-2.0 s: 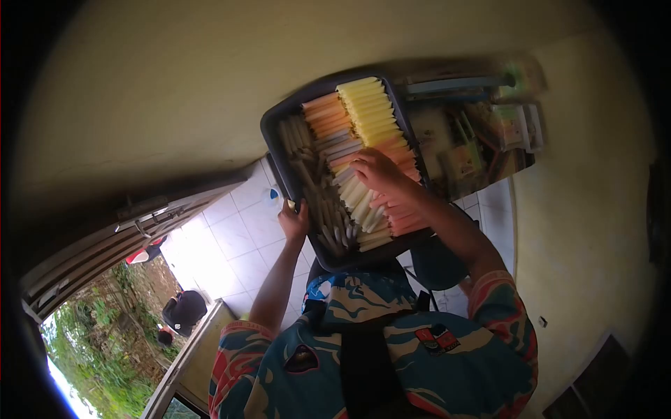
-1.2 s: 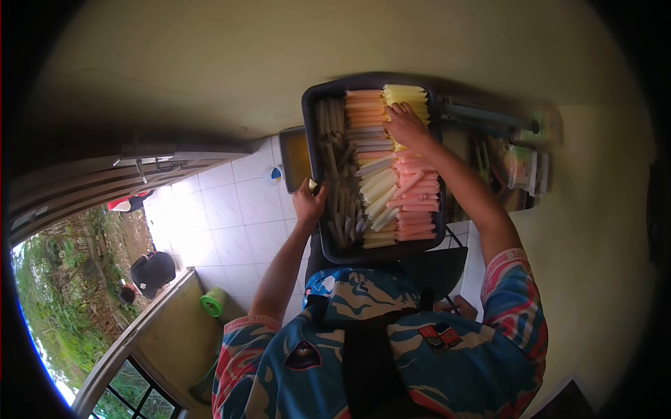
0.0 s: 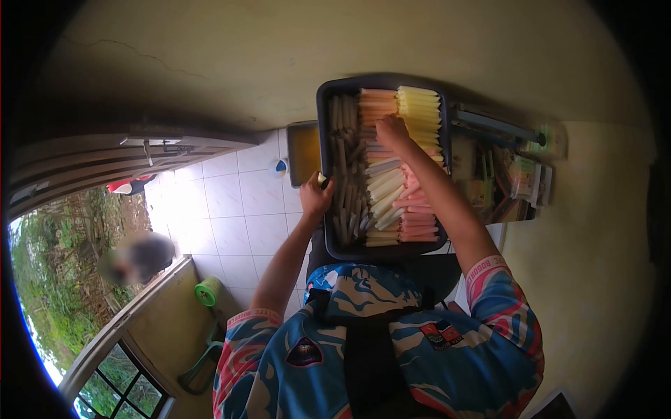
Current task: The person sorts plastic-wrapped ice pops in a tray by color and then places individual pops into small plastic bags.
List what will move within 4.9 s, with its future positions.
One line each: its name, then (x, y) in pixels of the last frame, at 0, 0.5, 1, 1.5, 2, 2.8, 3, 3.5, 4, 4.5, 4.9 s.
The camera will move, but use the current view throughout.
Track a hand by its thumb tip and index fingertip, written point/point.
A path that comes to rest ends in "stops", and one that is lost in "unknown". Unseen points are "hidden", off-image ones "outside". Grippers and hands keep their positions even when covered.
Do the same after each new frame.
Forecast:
grey ice pop: (370, 129) (371, 124) (360, 148) hidden hidden hidden hidden hidden hidden hidden hidden
grey ice pop: hidden hidden hidden (374, 144) (374, 147) (356, 177) hidden hidden hidden hidden hidden
small bunch of grey ice pops: (377, 150) (377, 150) (377, 150) (377, 150) (377, 150) (377, 150) (375, 165) (378, 141) (379, 145) (378, 144) (352, 210)
right hand: (379, 134)/(380, 129) (375, 130)/(381, 125) (357, 155)/(358, 144) (381, 149)/(379, 139) (379, 152)/(379, 144) (357, 182)/(358, 171) (376, 168)/(372, 158) (369, 153)/(384, 143) (369, 154)/(388, 144) (374, 151)/(382, 140) (350, 215)/(352, 211)

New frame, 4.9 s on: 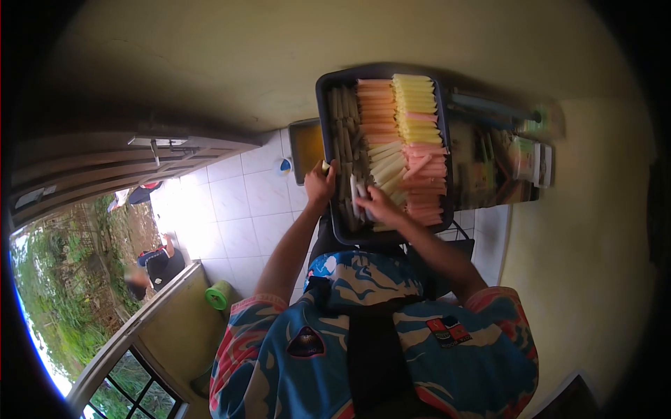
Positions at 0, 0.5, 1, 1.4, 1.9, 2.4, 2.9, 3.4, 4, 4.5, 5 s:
yellow ice pop: (325, 166) (324, 166) (323, 166) (313, 169) (348, 170) (375, 142) (375, 137) (358, 136) hidden hidden (368, 157)
small bunch of grey ice pops: (358, 194) (343, 220) (343, 217) (347, 218) (347, 218) (347, 218) (347, 218) (347, 218) (347, 218) (347, 218) hidden
pink ice pop: (418, 167) (418, 167) (418, 167) (418, 167) (418, 167) (422, 164) (423, 168) (427, 182) hidden hidden hidden
orange ice pop: hidden hidden hidden hidden (385, 138) (385, 138) (386, 137) (381, 135) (436, 220) (431, 225) hidden
left hand: (334, 160)/(325, 170) (334, 160)/(328, 171) (336, 160)/(329, 168) (327, 165)/(321, 172) (358, 171)/(356, 165) (371, 144)/(377, 133) (370, 140)/(373, 132) (362, 140)/(358, 131) (424, 225)/(427, 218) (418, 232)/(423, 222) (373, 163)/(371, 154)
right hand: (355, 199)/(357, 196) (348, 224)/(350, 215) (344, 230)/(352, 228) (421, 174)/(422, 172) (423, 168)/(416, 160) (434, 161)/(431, 157) (423, 173)/(420, 168) (441, 203)/(438, 200) (458, 214)/(458, 209) (439, 193)/(438, 187) (393, 164)/(389, 159)

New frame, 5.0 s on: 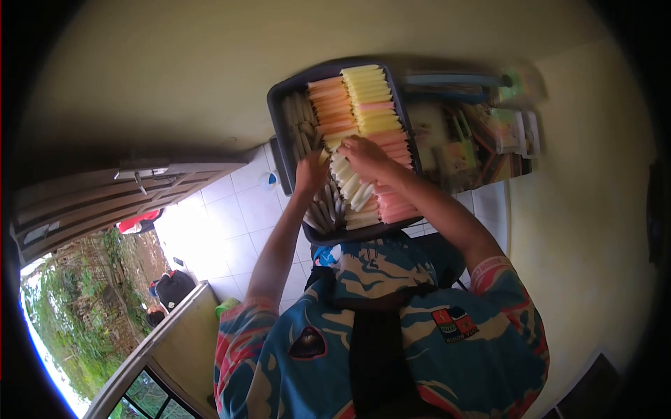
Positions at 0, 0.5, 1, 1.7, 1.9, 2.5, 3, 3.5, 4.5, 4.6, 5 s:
yellow ice pop: (324, 156) (334, 149) (335, 156) (347, 174) (344, 161) (352, 162) (354, 163) (353, 162) (354, 163) stops
white ice pop: (363, 197) (363, 197) (363, 197) (363, 197) (363, 197) (363, 197) (362, 217) (349, 225) (357, 208) (357, 208) (366, 204)
left hand: (329, 162)/(326, 153) (338, 159)/(333, 146) (340, 168)/(334, 154) (348, 186)/(343, 171) (350, 171)/(343, 158) (353, 171)/(351, 155) (354, 171)/(351, 156) (354, 172)/(351, 156) (354, 171)/(351, 156) (353, 171)/(351, 156) (356, 172)/(359, 158)
right hand: (349, 159)/(344, 155) (348, 152)/(346, 145) (351, 162)/(352, 159) (363, 190)/(355, 177) (364, 187)/(353, 178) (368, 201)/(352, 189) (367, 219)/(370, 215) (357, 231)/(355, 224) (365, 212)/(363, 201) (364, 213)/(362, 203) (373, 213)/(372, 207)

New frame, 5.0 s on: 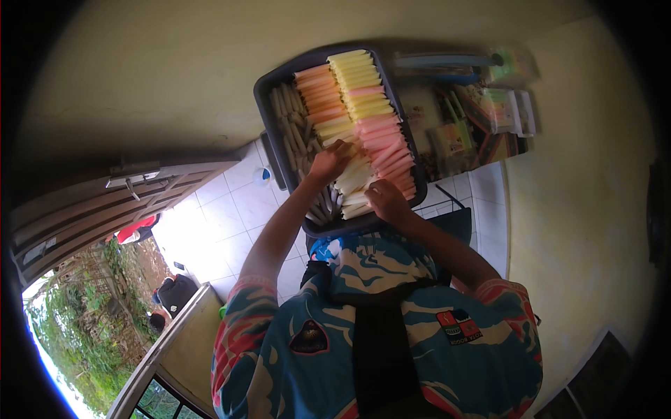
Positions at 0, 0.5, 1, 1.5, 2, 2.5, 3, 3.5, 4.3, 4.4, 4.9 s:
yellow ice pop: (352, 151) (350, 151) (349, 152) (350, 151) (347, 151) (337, 148) (341, 147) (352, 157) (331, 158) (330, 160) (345, 207)
left hand: (350, 159)/(351, 145) (347, 160)/(351, 145) (348, 160)/(350, 145) (349, 160)/(349, 145) (346, 160)/(344, 145) (344, 155)/(339, 142) (346, 153)/(342, 140) (354, 163)/(354, 150) (338, 160)/(329, 153) (335, 163)/(327, 157) (348, 212)/(340, 206)
right hand: (370, 200)/(368, 194) (367, 197)/(363, 181) (393, 170)/(388, 160) (378, 201)/(382, 193) (404, 192)/(401, 186) (368, 183)/(367, 181) (364, 174)/(361, 160) (363, 189)/(361, 174) (367, 197)/(362, 189) stops

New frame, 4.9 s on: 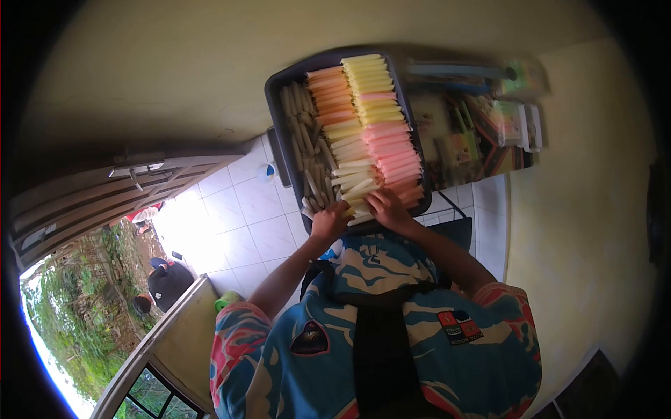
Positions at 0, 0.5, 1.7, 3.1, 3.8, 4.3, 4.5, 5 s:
yellow ice pop: (349, 212) (344, 206) (317, 117) (346, 166) (345, 159) stops
pale pink ice pop: hidden hidden hidden hidden hidden (341, 121) (333, 110) (344, 105)
left hand: (352, 217)/(344, 210) (342, 212)/(337, 205) (323, 119)/(319, 116) (346, 176)/(346, 163) (344, 167)/(344, 156) (346, 164)/(343, 153) (349, 169)/(346, 159) (346, 174)/(347, 162)
right hand: (372, 207)/(368, 199) (369, 214)/(363, 208) (343, 132)/(341, 130) (380, 140)/(377, 135) (354, 172)/(353, 169) (344, 125)/(341, 123) (336, 115)/(331, 110) (341, 106)/(339, 107)

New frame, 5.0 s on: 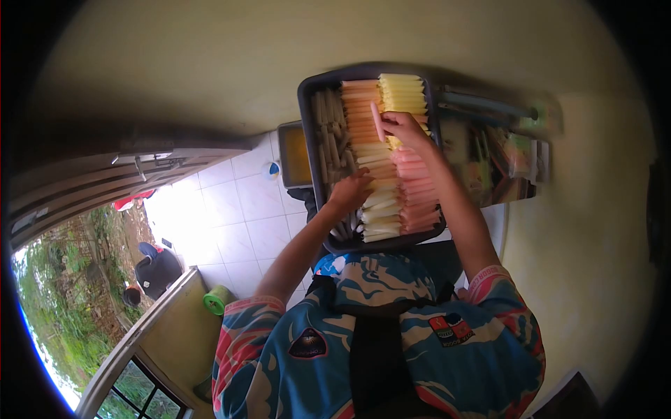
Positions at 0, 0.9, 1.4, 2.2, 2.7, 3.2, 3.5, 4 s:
yellow ice pop: (371, 175) (365, 168) (356, 138) (342, 92) (407, 154) (395, 154) (356, 150) (348, 93)
pale pink ice pop: (377, 122) (420, 220) (419, 226) stops
pale orange ice pop: (360, 84) (360, 84) (360, 84) (364, 84) (435, 146) (429, 141) (374, 136) (363, 85)
left hand: (371, 193)/(373, 179) (369, 174)/(363, 163) (355, 107)/(351, 95) (351, 96)/(346, 93) (421, 155)/(426, 159) (413, 159)/(412, 154) (372, 153)/(367, 147) (350, 97)/(348, 89)
right hand: (379, 125)/(376, 125) (433, 221)/(429, 218) (433, 223)/(431, 215) (451, 217)/(452, 211) (449, 207)/(449, 200) stops

